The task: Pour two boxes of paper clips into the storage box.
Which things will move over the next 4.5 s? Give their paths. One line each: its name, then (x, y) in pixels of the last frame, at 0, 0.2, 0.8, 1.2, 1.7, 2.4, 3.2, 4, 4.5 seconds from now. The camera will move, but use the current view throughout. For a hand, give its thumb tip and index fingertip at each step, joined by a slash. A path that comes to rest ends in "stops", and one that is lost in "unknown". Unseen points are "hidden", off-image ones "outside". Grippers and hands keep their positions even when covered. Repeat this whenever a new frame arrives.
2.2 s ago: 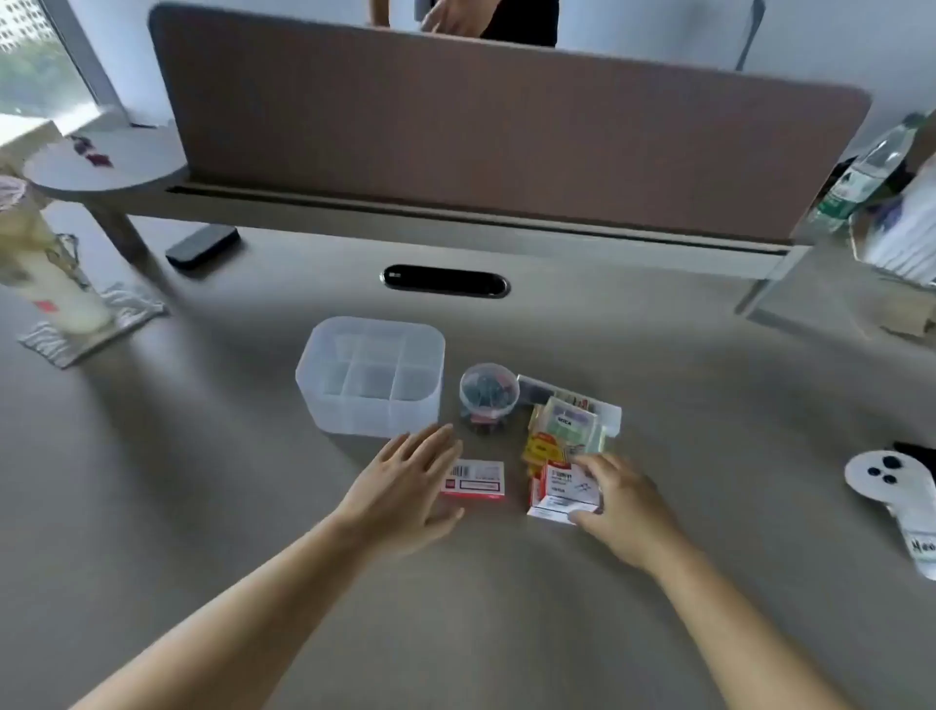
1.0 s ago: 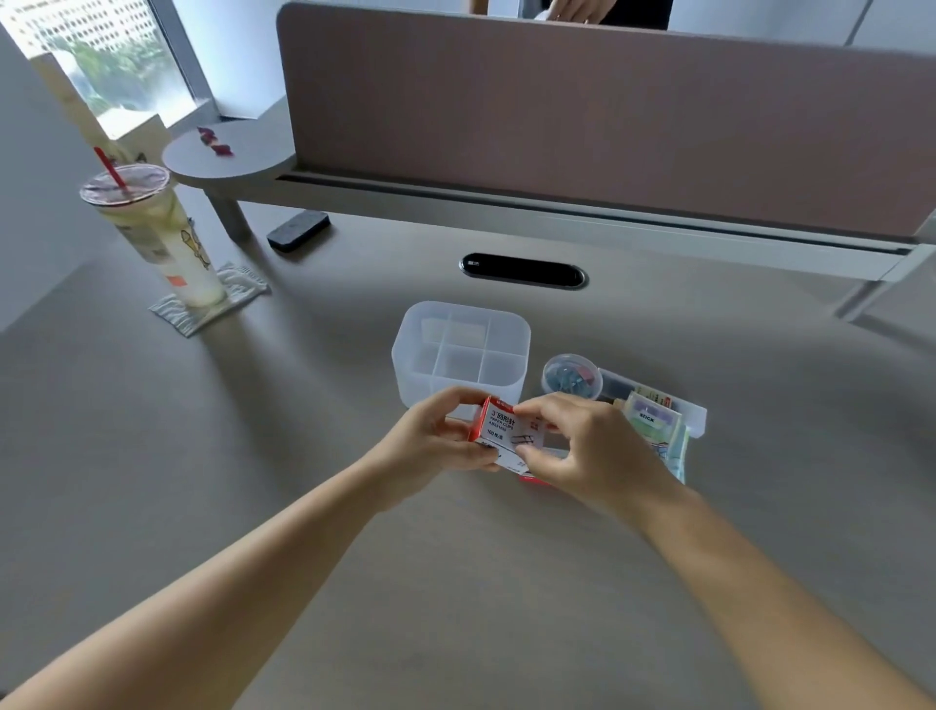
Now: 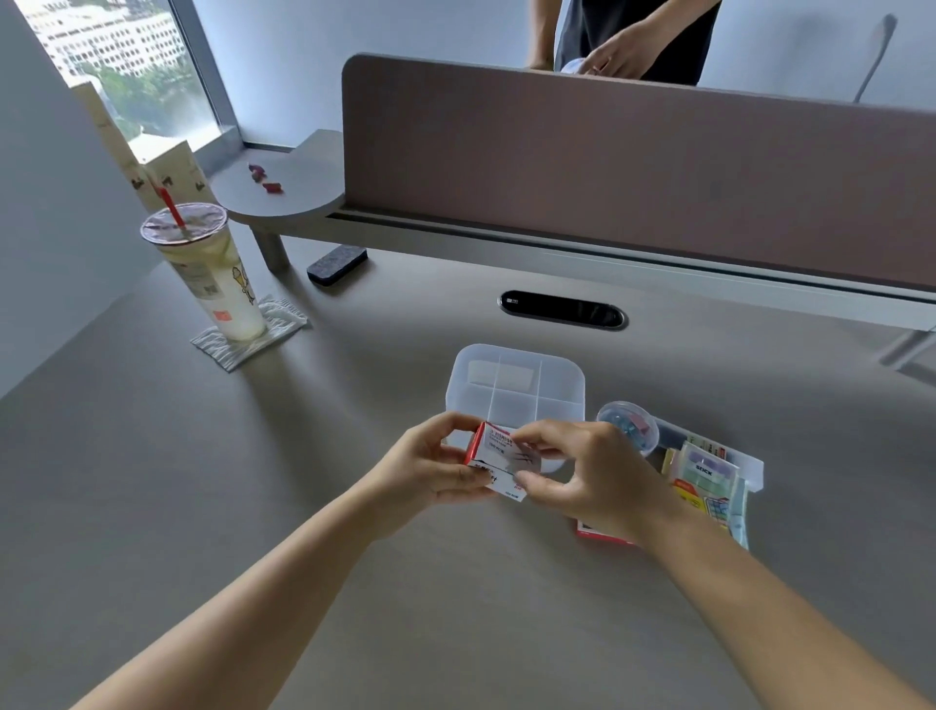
red and white paper clip box: (502, 460) (487, 447) (452, 437) (413, 399) (392, 475) (417, 511) (425, 493) (441, 504) (445, 511)
translucent divided storage box: (515, 398) (515, 398) (515, 398) (515, 405) (485, 498) (480, 565) stops
left hand: (487, 478)/(498, 436) (478, 469)/(483, 423) (438, 462)/(449, 395) (410, 420)/(401, 359) (387, 495)/(374, 448) (415, 524)/(407, 455) (421, 500)/(425, 472) (433, 508)/(450, 474) (433, 513)/(435, 493)
right hand: (509, 466)/(498, 430) (500, 453)/(492, 429) (479, 373)/(482, 377) (493, 442)/(497, 425) (457, 546)/(471, 498) (427, 536)/(430, 481) (421, 494)/(441, 476) (443, 521)/(445, 489) (447, 535)/(451, 504)

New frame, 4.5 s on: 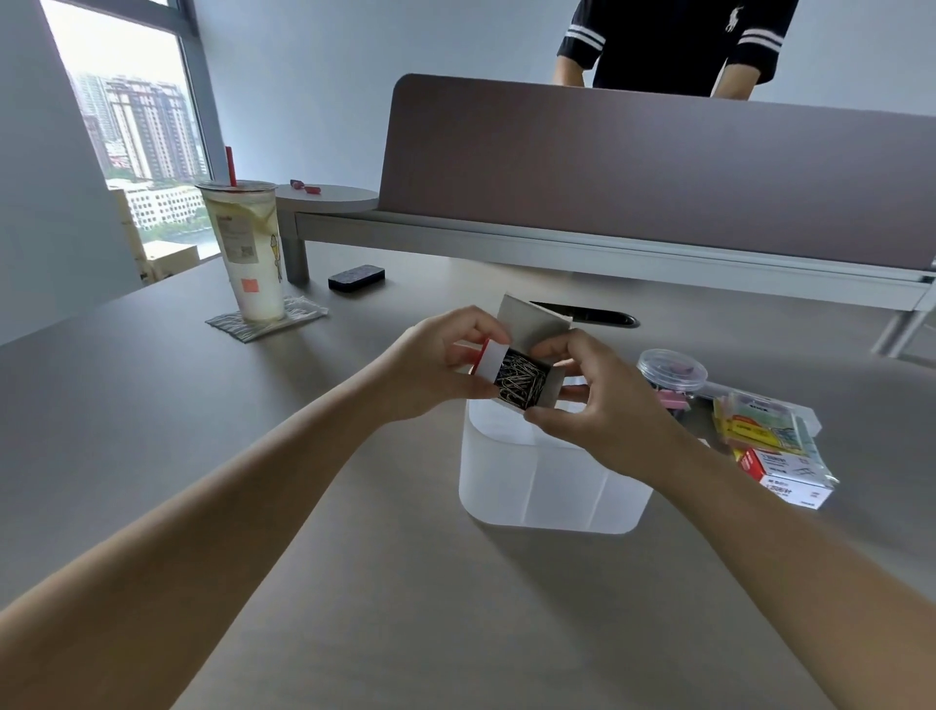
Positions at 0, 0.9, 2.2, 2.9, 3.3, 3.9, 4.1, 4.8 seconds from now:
left hand: (497, 395)/(508, 346) (495, 411)/(492, 361) (482, 414)/(486, 372) (481, 401)/(496, 364) (477, 407)/(495, 368) (471, 397)/(491, 363) stops
right hand: (520, 404)/(527, 353) (521, 423)/(511, 365) (534, 428)/(511, 371) (544, 425)/(510, 375) (552, 422)/(511, 382) (551, 419)/(510, 383) (551, 417)/(509, 387) (550, 413)/(511, 375)

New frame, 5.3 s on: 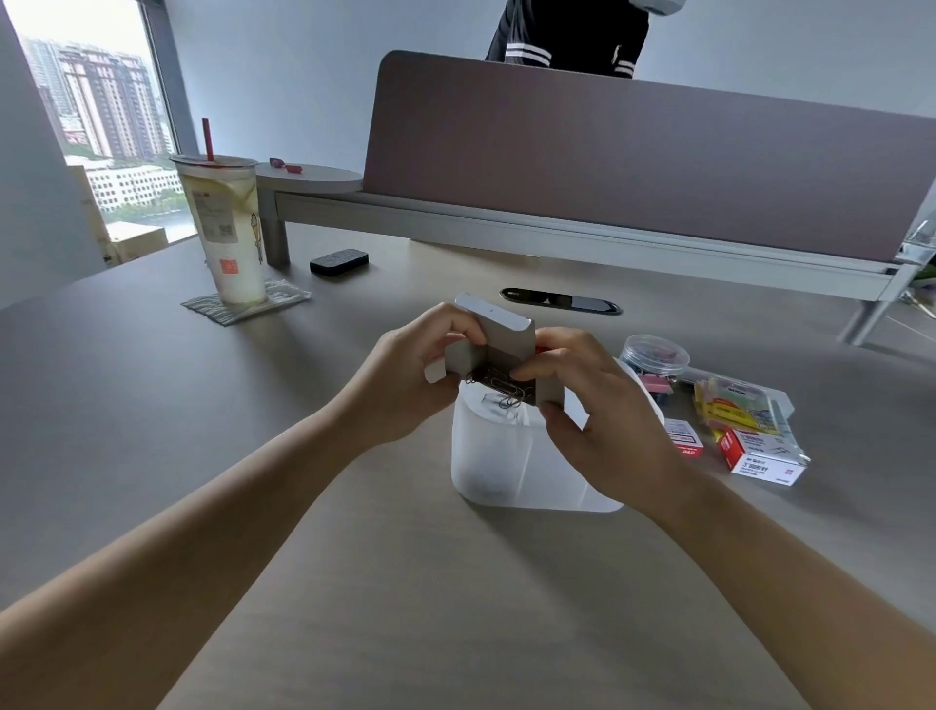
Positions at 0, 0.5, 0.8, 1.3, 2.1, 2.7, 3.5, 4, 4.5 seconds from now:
red and white paper clip box: (503, 365) (498, 365) (505, 361) (492, 362) (494, 355) (496, 354) (351, 413) (349, 426) (349, 426)
red and white paper clip box: (763, 457) (763, 457) (763, 457) (763, 457) (763, 457) (763, 457) (763, 457) (763, 457) (735, 464)
translucent divided storage box: (543, 439) (543, 439) (543, 439) (543, 439) (543, 439) (543, 439) (542, 407) stops
left hand: (459, 376)/(485, 342) (447, 379)/(475, 345) (457, 380)/(485, 345) (449, 382)/(472, 343) (464, 375)/(490, 321) (486, 391)/(485, 321) (357, 425)/(323, 389) (470, 509)/(456, 428) (594, 609)/(554, 498)
right hand: (548, 397)/(514, 366) (551, 396)/(508, 363) (566, 393)/(521, 363) (541, 383)/(501, 363) (556, 388)/(518, 354) (534, 356)/(513, 300) (518, 423)/(533, 368) (680, 464)/(696, 398) (741, 479)/(753, 449)

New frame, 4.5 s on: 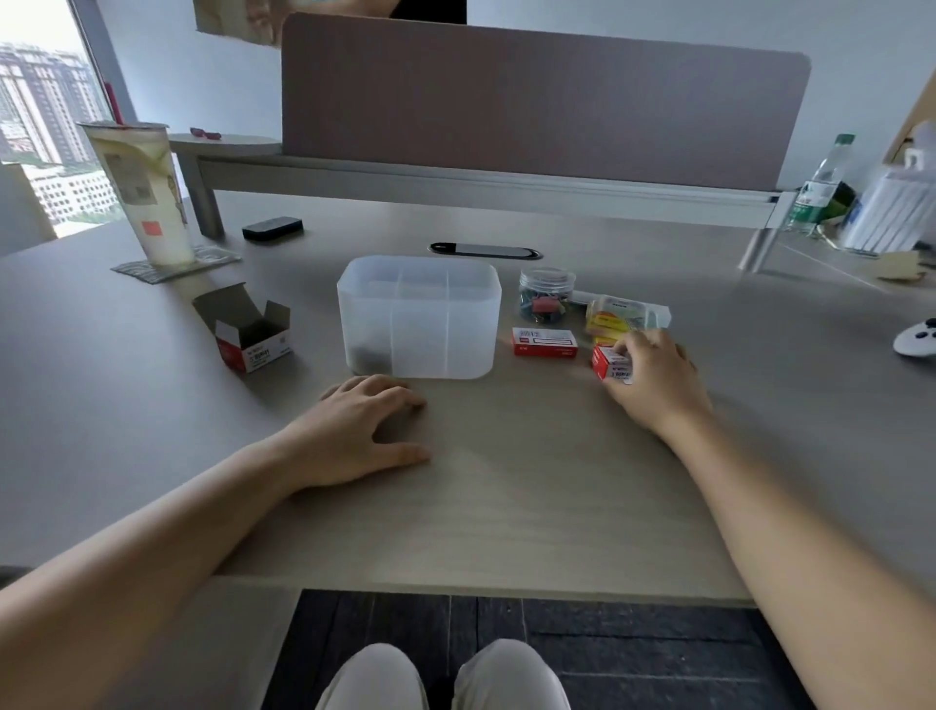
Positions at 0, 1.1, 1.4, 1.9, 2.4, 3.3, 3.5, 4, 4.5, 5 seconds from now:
red and white paper clip box: (614, 365) (437, 390) (429, 388) (429, 385) (430, 394) (428, 390) (427, 383) (396, 332) (376, 267) (380, 256)
left hand: (443, 452)/(436, 389) (421, 404)/(425, 360) (411, 392)/(416, 356) (412, 391)/(420, 339) (413, 401)/(424, 347) (409, 397)/(415, 332) (403, 394)/(397, 340) (375, 355)/(374, 272) (351, 286)/(360, 212) (363, 270)/(373, 202)
right hand: (604, 367)/(618, 344) (433, 401)/(431, 372) (436, 390)/(421, 368) (437, 381)/(418, 358) (438, 383)/(410, 363) (437, 351)/(425, 343) (451, 313)/(455, 314) (402, 283)/(406, 283) (372, 234)/(363, 209) (384, 248)/(369, 206)

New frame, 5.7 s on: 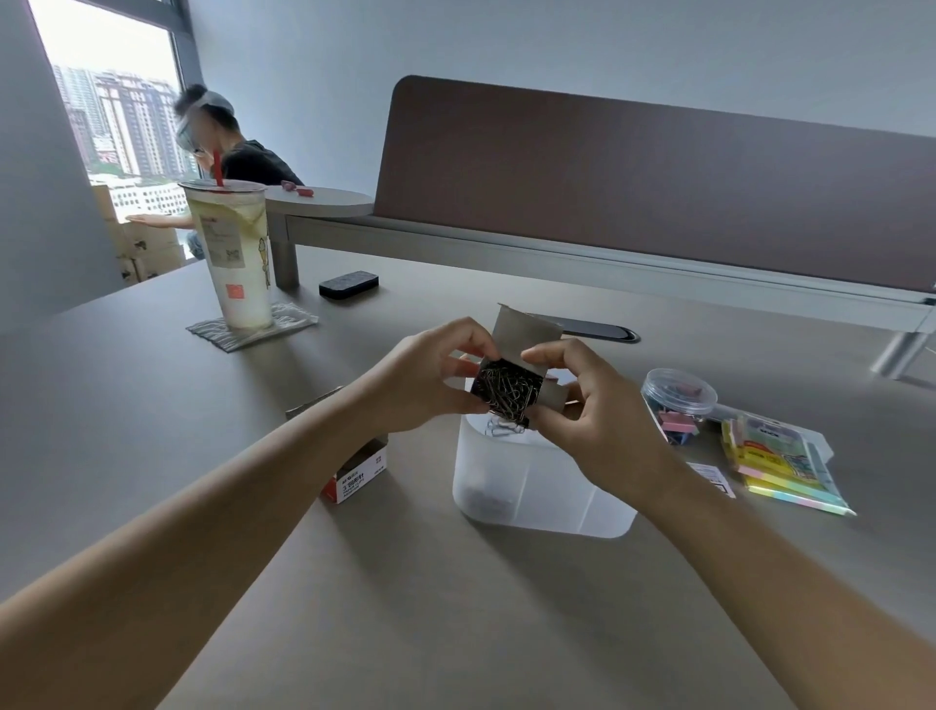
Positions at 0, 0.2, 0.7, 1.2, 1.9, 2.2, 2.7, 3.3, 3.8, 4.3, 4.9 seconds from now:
red and white paper clip box: (510, 386) (506, 388) (509, 392) (505, 392) (503, 389) (502, 386) (496, 387) (496, 386) (502, 386) (508, 381) (483, 389)
left hand: (491, 409)/(499, 363) (485, 409)/(495, 365) (477, 409)/(498, 368) (481, 408)/(489, 372) (474, 386)/(498, 361) (464, 388)/(492, 361) (473, 391)/(484, 364) (469, 394)/(479, 366) (468, 396)/(484, 369) (475, 383)/(488, 361) (459, 395)/(471, 372)
right hand: (519, 396)/(511, 350) (518, 397)/(510, 350) (524, 405)/(511, 353) (520, 410)/(502, 359) (523, 418)/(497, 357) (530, 416)/(498, 358) (528, 419)/(492, 367) (532, 420)/(489, 367) (538, 420)/(494, 365) (533, 414)/(500, 353) (526, 411)/(481, 364)

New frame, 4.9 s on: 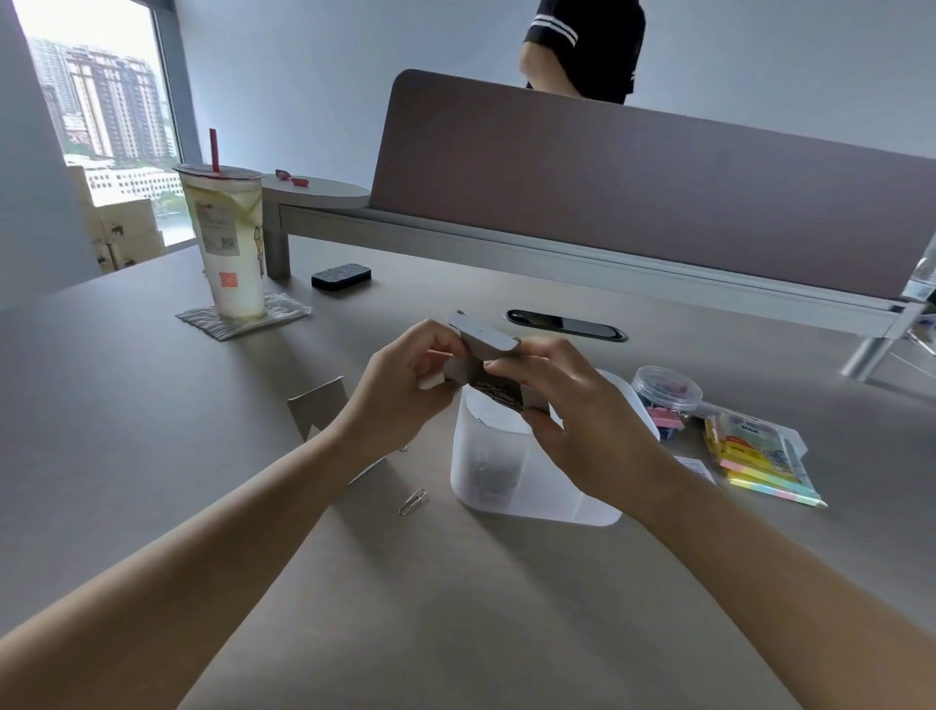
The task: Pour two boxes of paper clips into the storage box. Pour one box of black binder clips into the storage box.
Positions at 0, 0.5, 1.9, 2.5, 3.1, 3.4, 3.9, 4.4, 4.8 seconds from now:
red and white paper clip box: (494, 378) (504, 376) (240, 464) (240, 456) (254, 461) (266, 475) stops
silver paper clip: (412, 502) (412, 502) (407, 489) (391, 443) (400, 459) (491, 411) hidden hidden hidden
silver paper clip: (401, 449) (401, 449) (401, 449) (386, 439) (394, 461) (488, 413) hidden hidden hidden
left hand: (461, 386)/(476, 363) (475, 385)/(486, 347) (258, 463)/(216, 432) (256, 461)/(220, 426) (271, 475)/(226, 392) (348, 480)/(311, 376) (459, 546)/(439, 453) (468, 554)/(438, 455) (521, 583)/(477, 476)
right hand: (526, 403)/(486, 355) (524, 401)/(495, 342) (412, 484)/(411, 483) (391, 439)/(400, 436) (402, 452)/(408, 450) (500, 409)/(497, 413) (503, 372)/(528, 414) (541, 459)/(543, 407) (670, 509)/(681, 446)

